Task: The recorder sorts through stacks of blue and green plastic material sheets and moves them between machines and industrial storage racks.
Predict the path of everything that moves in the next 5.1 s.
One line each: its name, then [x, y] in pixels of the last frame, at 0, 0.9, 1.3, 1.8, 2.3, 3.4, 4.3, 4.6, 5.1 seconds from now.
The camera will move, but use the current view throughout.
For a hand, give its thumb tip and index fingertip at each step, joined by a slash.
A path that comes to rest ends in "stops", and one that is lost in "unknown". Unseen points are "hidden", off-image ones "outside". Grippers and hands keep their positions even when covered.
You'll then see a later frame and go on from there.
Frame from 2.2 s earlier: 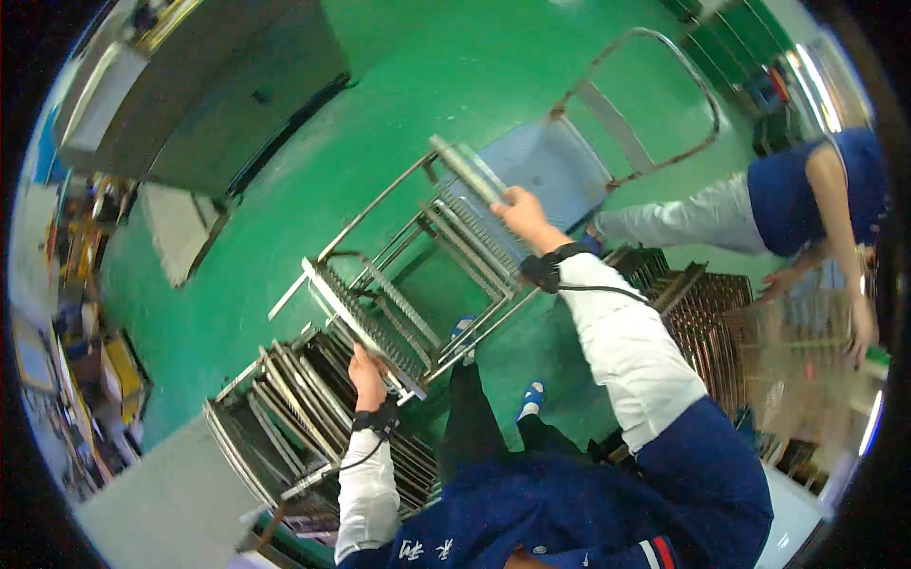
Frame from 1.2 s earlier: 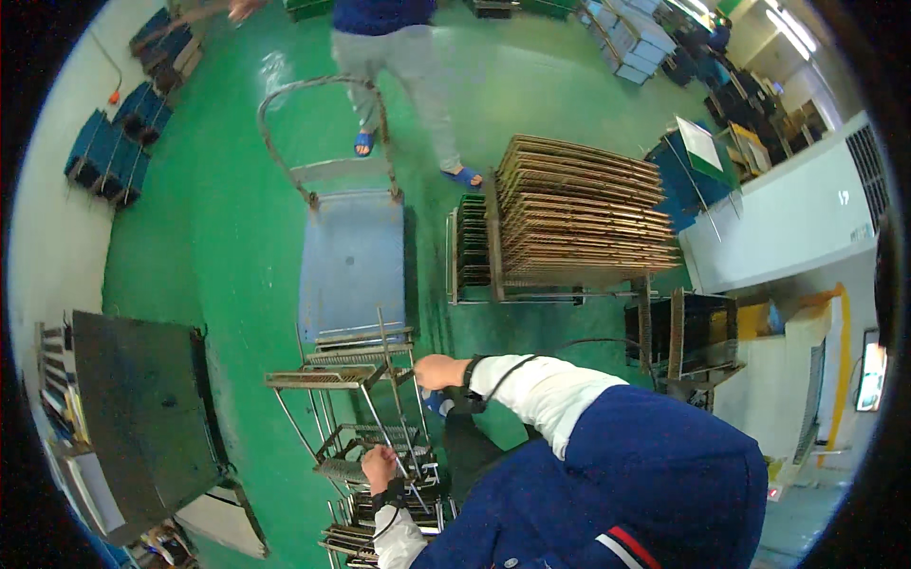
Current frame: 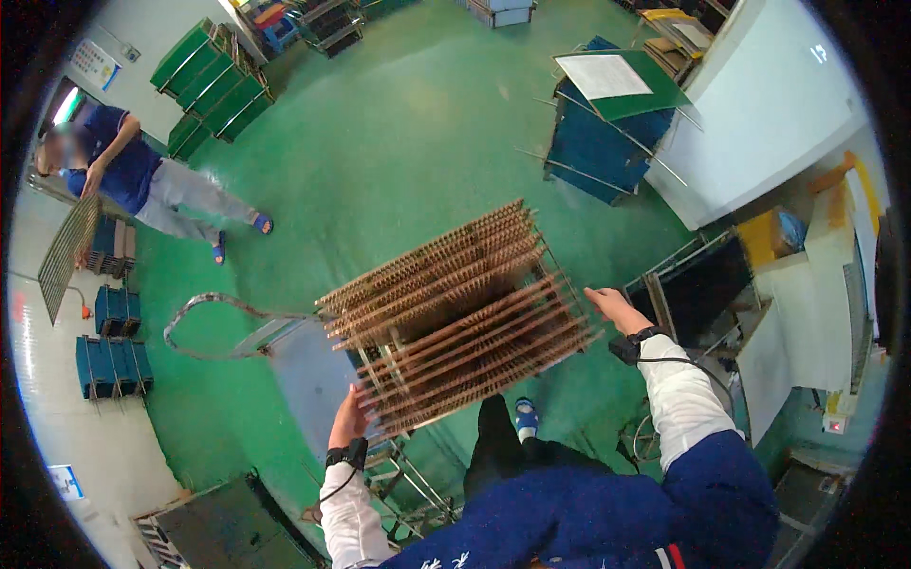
large green circuit board panel: [629, 85] [629, 85] [629, 85] [629, 85] [629, 85] [629, 85] [641, 86] [672, 89] [755, 262]
white paper document in plastic sleeve: [604, 75] [604, 75] [604, 75] [604, 75] [604, 75] [604, 75] [611, 85] [657, 91] [751, 269]
left hand: [350, 387]/[367, 389] [347, 400]/[357, 405] [442, 462]/[450, 461] [516, 456]/[514, 451] [566, 434]/[556, 442] [646, 177]/[637, 187] [597, 92]/[594, 96] [653, 104]/[649, 104] [740, 297]/[731, 289]
right hand: [587, 292]/[590, 299] [610, 302]/[611, 306] [604, 406]/[604, 406] [646, 404]/[643, 408] [678, 455]/[681, 458] [688, 415]/[686, 418] [703, 347]/[700, 353] [708, 343]/[704, 348] [786, 311]/[773, 308]

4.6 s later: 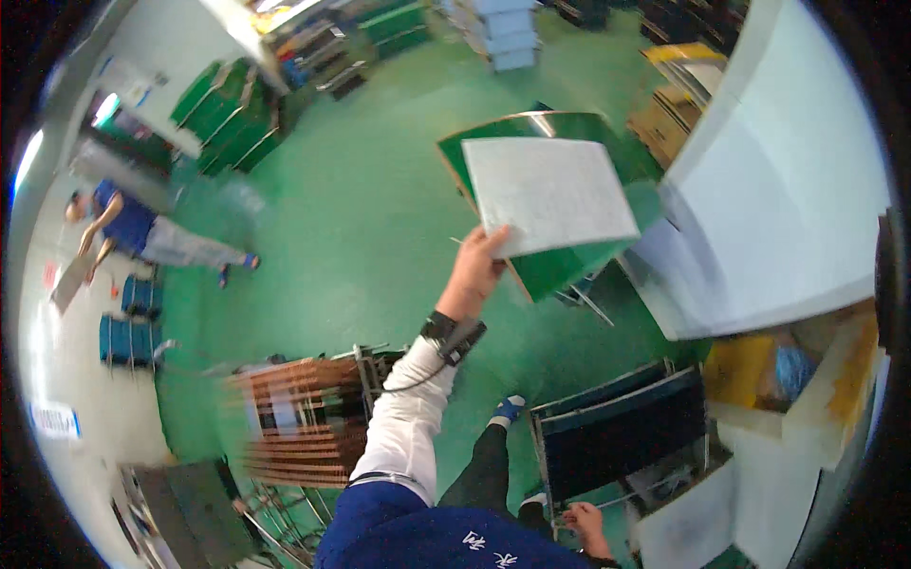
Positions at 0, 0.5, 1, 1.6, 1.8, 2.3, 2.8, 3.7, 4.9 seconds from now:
large green circuit board panel: [552, 199] [609, 468] [614, 527] outside [542, 551] [561, 534] [605, 533] [619, 528] [585, 504]
white paper document in plastic sleeve: [548, 193] [585, 479] [577, 554] outside outside [527, 543] [588, 543] [602, 524] hidden
left hand: [502, 232]/[507, 228] [506, 529]/[516, 511] outside outside outside outside/[459, 557] outside/[528, 567] [542, 554]/[548, 540] unknown
right hand: [574, 506]/[570, 507] [677, 522]/[659, 512] [651, 567]/[647, 554] outside outside outside/[603, 562] [664, 556]/[656, 542] [672, 551]/[666, 543] [636, 544]/[630, 532]

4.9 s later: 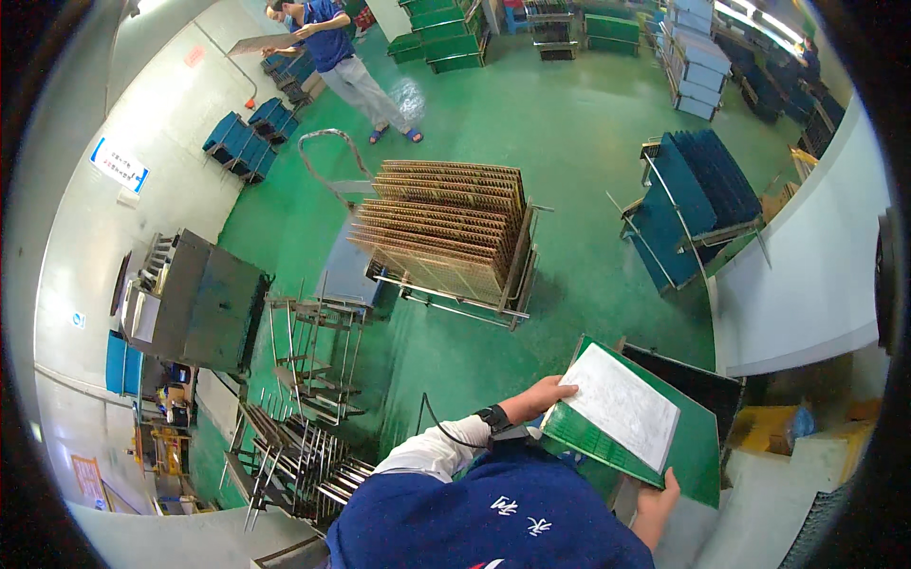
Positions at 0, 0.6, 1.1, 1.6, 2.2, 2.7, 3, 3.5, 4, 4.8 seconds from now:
large green circuit board panel: [636, 420] [637, 424] [652, 427] [673, 438] [666, 426] [647, 436] [665, 438] [687, 507] [680, 559] [686, 544]
white paper document in plastic sleeve: hidden [628, 406] [610, 370] [638, 370] [630, 380] [627, 378] [642, 372] [683, 441] [697, 473] [664, 493]
right hand: [672, 468]/[667, 460] [657, 481]/[657, 471] [637, 461]/[644, 453] [643, 479]/[656, 469] [646, 480]/[660, 467] [643, 474]/[650, 466] [659, 474]/[665, 467] [677, 532]/[681, 525] outside outside

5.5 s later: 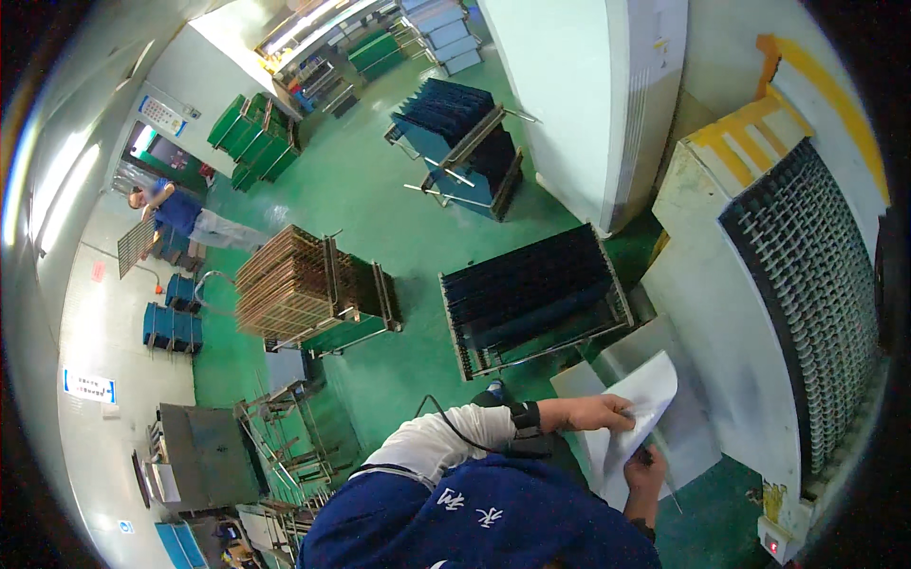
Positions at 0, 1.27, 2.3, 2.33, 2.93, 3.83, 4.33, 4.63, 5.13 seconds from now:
large green circuit board panel: [615, 387] [605, 438] [602, 399] [604, 401] [638, 434] [637, 443] [641, 474] [641, 442] [635, 454]
white paper document in plastic sleeve: [633, 415] [647, 493] [680, 519] [681, 520] outside outside outside hidden hidden
left hand: [631, 428]/[639, 427] [595, 428]/[598, 420] [647, 404]/[645, 394] [648, 406]/[647, 395] [651, 397]/[650, 388] [645, 405]/[645, 396] [641, 432]/[639, 420] [646, 443]/[642, 434] [650, 457]/[651, 445]
right hand: [652, 444]/[646, 434] [628, 491]/[623, 462] [631, 521]/[626, 499] [630, 516]/[625, 499] outside outside [712, 517]/[714, 508] [637, 471]/[653, 457] [653, 465]/[661, 463]

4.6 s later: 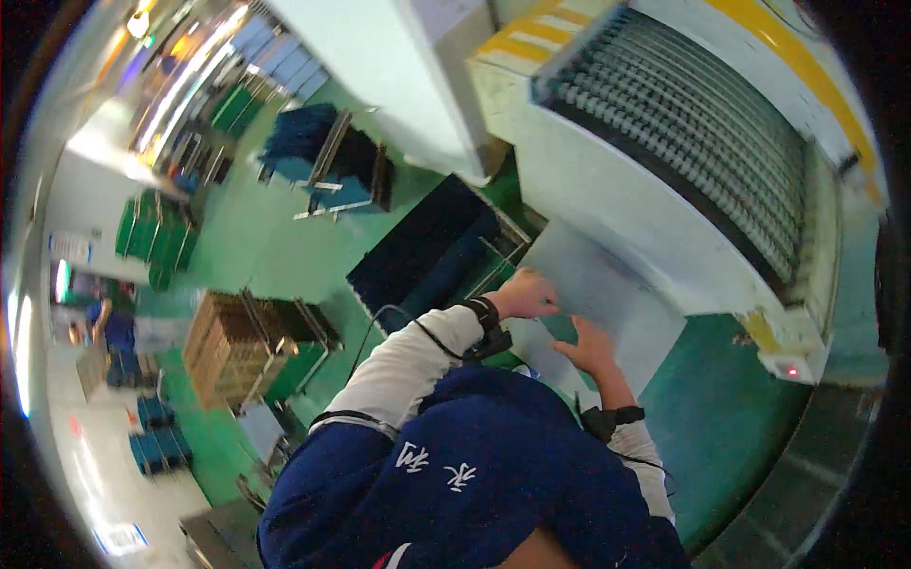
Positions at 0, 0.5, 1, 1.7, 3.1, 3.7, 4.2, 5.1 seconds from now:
large green circuit board panel: [552, 313] [557, 328] [485, 292] [388, 277] [416, 272] [424, 278] stops
metal rack of dark panels: [434, 256] [434, 256] [434, 256] [434, 256] [434, 256] [434, 256] [434, 256] [466, 231]
left hand: [553, 310]/[548, 305] [563, 319]/[559, 309] [405, 232]/[395, 224] [355, 313]/[373, 317] [405, 314]/[404, 319] [407, 318]/[408, 324] [382, 320]/[385, 329] [369, 303]/[379, 312]
right hand: [563, 340]/[573, 322] [582, 330]/[590, 326] [549, 303]/[559, 306] [403, 241]/[406, 244] [449, 240]/[453, 231] [470, 234]/[473, 230] [490, 207]/[498, 208] [491, 193]/[507, 198]

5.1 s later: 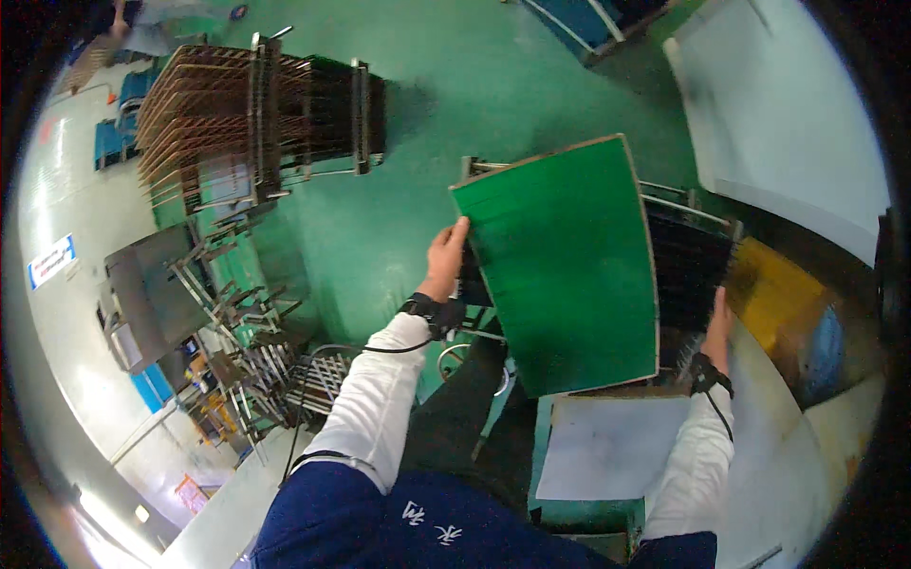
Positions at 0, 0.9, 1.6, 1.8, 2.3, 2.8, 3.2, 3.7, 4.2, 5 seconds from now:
large green circuit board panel: [565, 266] [617, 301] [640, 412] [634, 431] [634, 466] [616, 504] [377, 447] [285, 374] [337, 401] [478, 436]
metal rack of dark panels: [662, 277] [731, 388] [640, 530] [635, 539] [625, 541] [628, 518] [624, 484] [623, 454] [642, 462] outside
left hand: [464, 223]/[465, 230] [466, 172]/[472, 176] [678, 322]/[672, 306] [668, 370]/[664, 358] [668, 435]/[671, 425] [449, 470]/[508, 397] [150, 359]/[165, 312] [183, 361]/[195, 343] [233, 376]/[246, 356] [296, 378]/[321, 366]
right hand: [725, 292]/[721, 294] [730, 396]/[712, 407] [632, 529]/[621, 516] [630, 544]/[620, 534] [638, 515]/[631, 512] [672, 491]/[684, 492] [711, 441]/[706, 434] [702, 441]/[693, 439] [716, 449]/[718, 443] [686, 508]/[692, 470]

